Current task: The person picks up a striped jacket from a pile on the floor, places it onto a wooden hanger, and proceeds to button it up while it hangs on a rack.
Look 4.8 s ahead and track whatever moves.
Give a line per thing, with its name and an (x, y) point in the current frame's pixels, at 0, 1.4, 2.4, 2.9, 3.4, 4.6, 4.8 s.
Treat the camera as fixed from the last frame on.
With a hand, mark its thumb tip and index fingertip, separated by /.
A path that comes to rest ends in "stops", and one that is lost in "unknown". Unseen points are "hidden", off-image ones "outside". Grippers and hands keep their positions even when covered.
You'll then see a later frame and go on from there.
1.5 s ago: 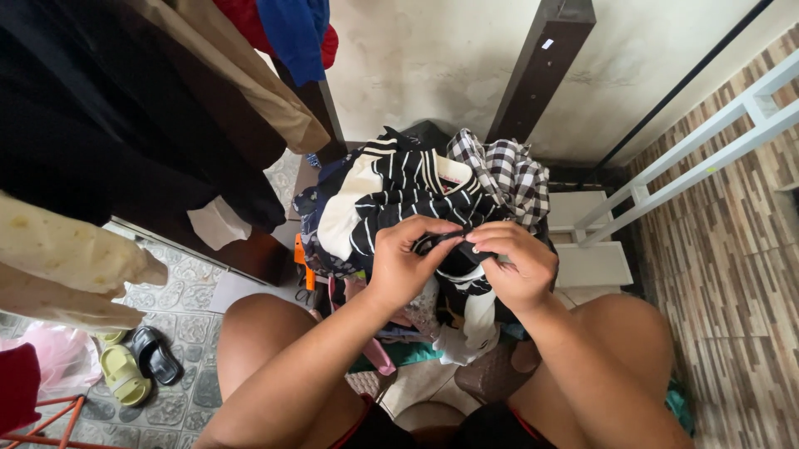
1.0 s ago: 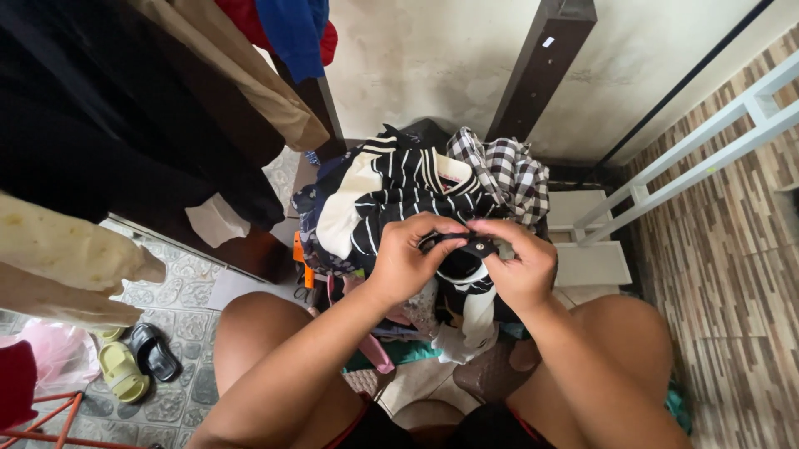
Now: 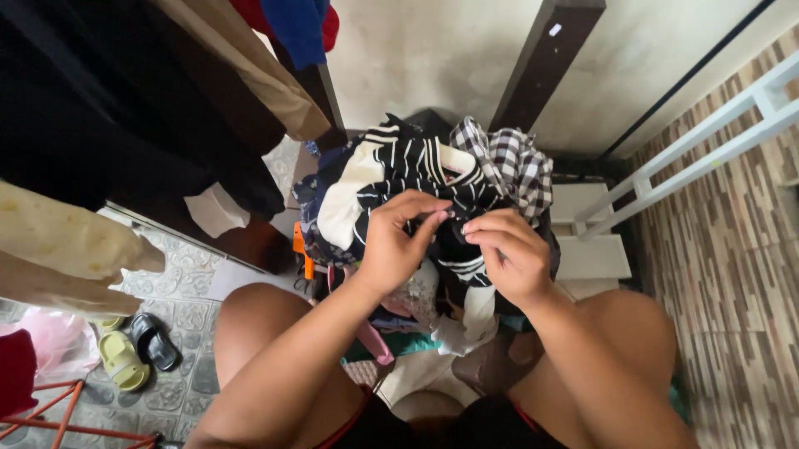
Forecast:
black-and-white striped jacket with cream sleeves: (422, 187) (413, 187) (447, 253) (436, 228) (439, 226) (444, 219) (439, 217)
left hand: (448, 212)/(451, 205) (456, 226)/(451, 228) (363, 204)/(374, 201) (366, 146)/(365, 149) (364, 161)/(366, 167) (326, 136)/(305, 133) (322, 126)/(297, 131)
right hand: (474, 228)/(463, 240) (451, 240)/(457, 227) (554, 197)/(549, 190) (516, 192)/(525, 186) (524, 175)/(534, 187) (555, 146)/(560, 153) (553, 147)/(556, 152)

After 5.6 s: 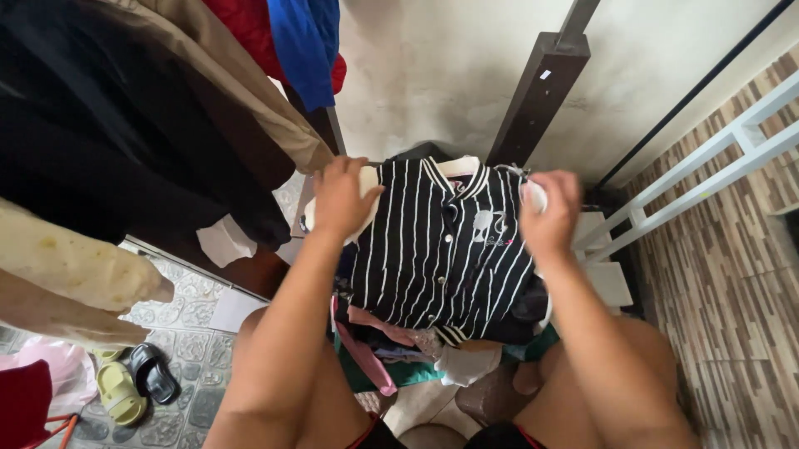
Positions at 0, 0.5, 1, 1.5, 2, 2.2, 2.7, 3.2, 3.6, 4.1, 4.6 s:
left hand: (382, 187)/(365, 161) (444, 225)/(434, 216) (462, 197)/(453, 207) (456, 199)/(449, 216) (455, 196)/(448, 215) (454, 197)/(446, 215) (453, 191)/(450, 195) (468, 199)/(460, 196) (466, 203)/(465, 198) (460, 204)/(465, 198) (424, 181)/(423, 170)
right hand: (525, 185)/(530, 182) (453, 219)/(462, 212) (469, 203)/(474, 201) (460, 208)/(461, 208) (473, 203)/(470, 199) (465, 223)/(461, 199) (473, 213)/(480, 199) (467, 196)/(474, 189) (473, 195)/(475, 188) (467, 197)/(475, 187) (482, 193)/(481, 180)

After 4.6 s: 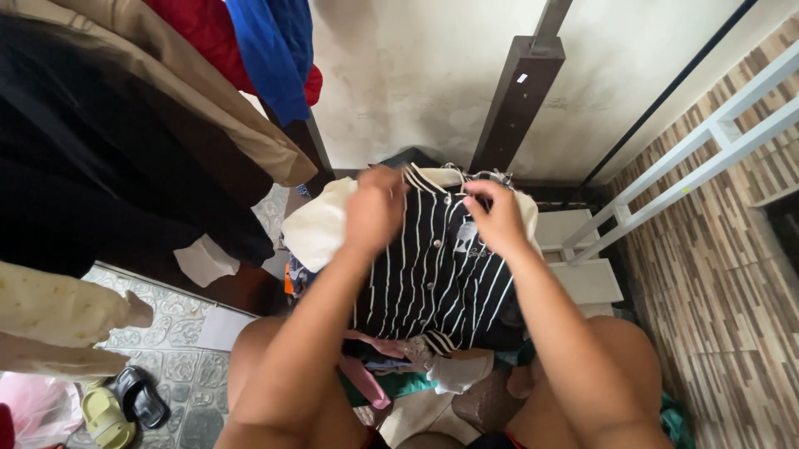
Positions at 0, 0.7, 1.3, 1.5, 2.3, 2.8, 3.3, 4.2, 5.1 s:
black-and-white striped jacket with cream sleeves: (434, 258) (433, 257) (416, 259) (421, 262) (427, 262) (434, 259) (422, 267) (425, 258) (453, 268)
left hand: (407, 190)/(405, 178) (321, 177)/(304, 177) (319, 183)/(307, 190) (345, 206)/(322, 197) (360, 217)/(342, 203) (346, 180)/(349, 191) (407, 202)/(406, 208) (407, 204)/(421, 197) (396, 203)/(410, 205)
right hand: (466, 199)/(465, 186) (556, 181)/(569, 179) (505, 203)/(509, 203) (515, 208)/(517, 202) (496, 231)/(508, 230) (508, 197)/(522, 203) (449, 201)/(457, 191) (460, 215)/(462, 195) (441, 220)/(466, 234)

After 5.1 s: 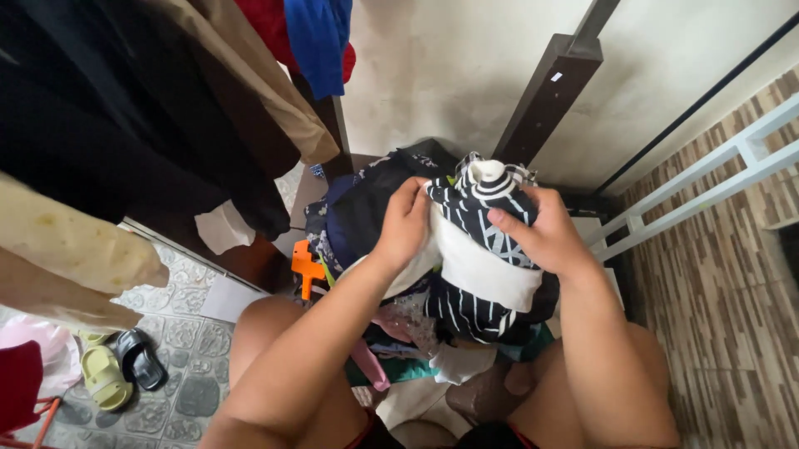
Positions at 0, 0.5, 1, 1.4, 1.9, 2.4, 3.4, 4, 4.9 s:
black-and-white striped jacket with cream sleeves: (478, 256) (482, 248) (488, 241) (478, 230) (486, 232) (486, 233) (484, 247) stops
left hand: (425, 188)/(438, 191) (467, 210)/(451, 187) (438, 244)/(443, 224) (388, 212)/(397, 207) (407, 242)/(417, 209) (422, 242)/(413, 239) (410, 245)/(410, 253) (440, 233)/(447, 246) (400, 235)/(382, 226)
right hand: (476, 205)/(500, 222) (505, 173)/(510, 206) (534, 167)/(539, 192) (551, 158)/(547, 181) (570, 154)/(560, 175) (563, 153)/(555, 172) (562, 163)/(557, 183) (565, 165)/(561, 182) (534, 177)/(541, 185)

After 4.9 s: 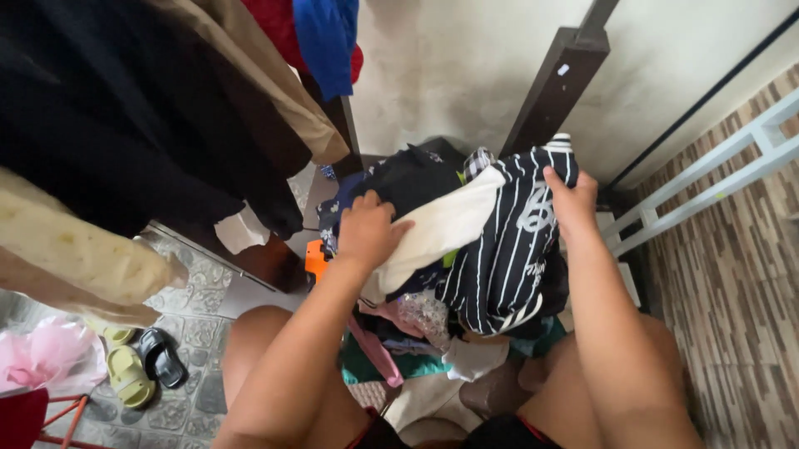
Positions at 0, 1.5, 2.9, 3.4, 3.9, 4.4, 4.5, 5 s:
black-and-white striped jacket with cream sleeves: (493, 237) (488, 242) (477, 222) (461, 221) (461, 218) (456, 215) (463, 220) (474, 220)
left hand: (409, 226)/(391, 218) (456, 206)/(470, 191) (449, 162)/(447, 159) (408, 150)/(402, 146) (416, 154)/(396, 150) (441, 205)/(414, 165) (449, 223)/(423, 161) (450, 205)/(433, 162)
right hand: (542, 165)/(549, 174) (458, 224)/(446, 209) (464, 246)/(453, 212) (495, 272)/(490, 268) (501, 228)/(495, 198) (463, 221)/(471, 188) (474, 215)/(502, 175) (484, 187)/(496, 183)

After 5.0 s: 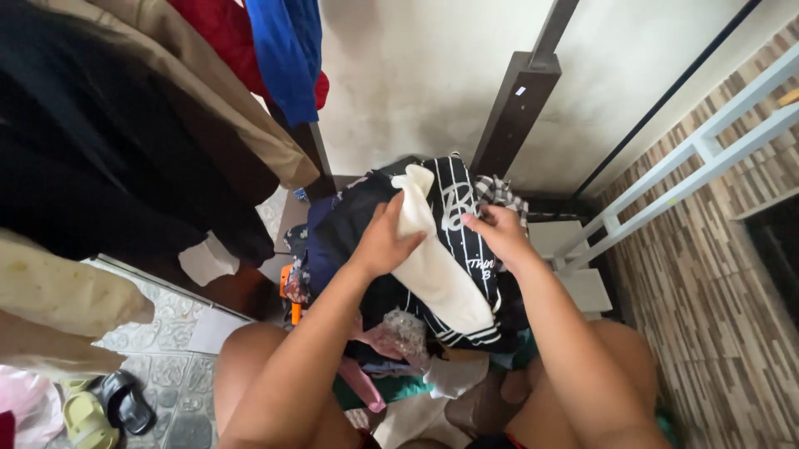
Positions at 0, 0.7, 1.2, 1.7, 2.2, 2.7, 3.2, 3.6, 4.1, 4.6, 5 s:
black-and-white striped jacket with cream sleeves: (446, 247) (452, 247) (461, 248) (480, 237) (458, 225) (460, 221) (406, 239) (403, 239) (393, 191) (368, 215) (369, 217)
left hand: (421, 234)/(402, 192) (429, 222)/(423, 172) (447, 227)/(427, 191) (440, 249)/(440, 247) (401, 215)/(402, 213) (390, 221)/(381, 226) (385, 212)/(391, 225) (394, 228)/(399, 232) (369, 210)/(358, 169) (363, 237)/(372, 206) (374, 243)/(384, 213)
right hand: (453, 214)/(465, 209) (463, 216)/(475, 198) (444, 220)/(465, 195) (527, 188)/(532, 186) (520, 203)/(525, 192) (514, 199)/(540, 175) (433, 279)/(393, 276) (430, 302)/(395, 269) (413, 228)/(443, 185) (399, 250)/(388, 227) (421, 241)/(420, 208)

